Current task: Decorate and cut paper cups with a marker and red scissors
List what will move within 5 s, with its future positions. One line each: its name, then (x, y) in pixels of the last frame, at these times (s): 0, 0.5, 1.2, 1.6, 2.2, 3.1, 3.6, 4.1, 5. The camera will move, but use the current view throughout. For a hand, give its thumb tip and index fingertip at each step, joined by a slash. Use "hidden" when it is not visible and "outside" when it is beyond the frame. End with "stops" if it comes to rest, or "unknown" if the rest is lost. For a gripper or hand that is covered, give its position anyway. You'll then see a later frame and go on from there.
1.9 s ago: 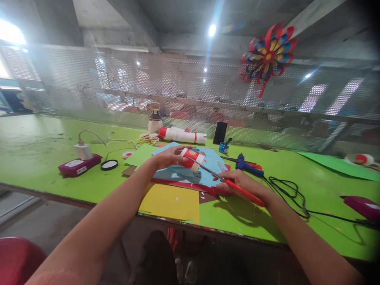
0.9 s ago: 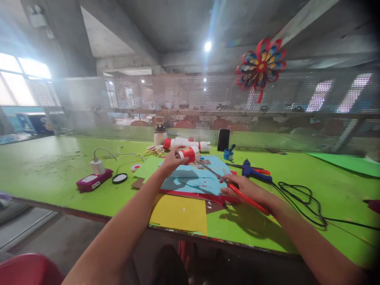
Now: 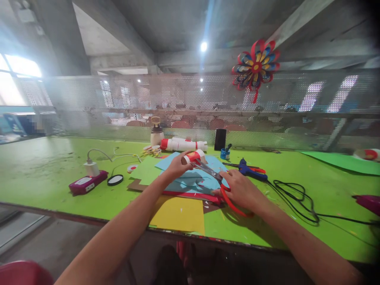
left hand: (192, 165)/(192, 153) (195, 166)/(194, 154) (198, 164)/(194, 153) (197, 165)/(194, 153) (199, 166)/(195, 151) (196, 166)/(196, 152) (194, 164)/(196, 153) (195, 164)/(197, 159) (196, 162)/(198, 158)

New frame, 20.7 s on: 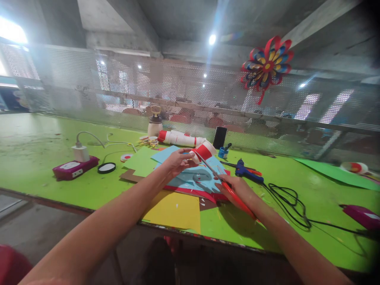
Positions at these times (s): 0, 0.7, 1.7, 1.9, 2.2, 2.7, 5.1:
left hand: (196, 154)/(193, 151) (197, 156)/(193, 151) (197, 158)/(193, 152) (196, 158)/(193, 151) (197, 157)/(194, 155) (198, 160)/(194, 155) (173, 146)/(174, 147)

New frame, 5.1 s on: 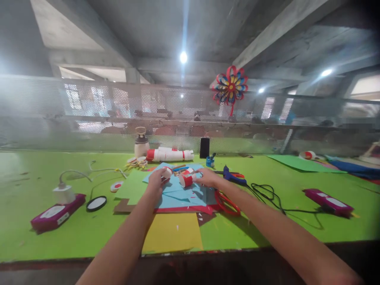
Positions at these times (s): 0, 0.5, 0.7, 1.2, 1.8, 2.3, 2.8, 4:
red and white paper cup: hidden (200, 150) (201, 148) (194, 154) (190, 155) stops
paper cup base: (167, 173) (171, 174) (170, 174) (173, 177) (173, 176) (175, 176) (174, 173) (188, 174)
left hand: (164, 166)/(165, 166) (169, 168)/(170, 169) (169, 168)/(169, 169) (177, 175)/(173, 173) (178, 177)/(174, 173) (175, 169)/(176, 169) (177, 169)/(177, 166) (190, 169)/(191, 167)

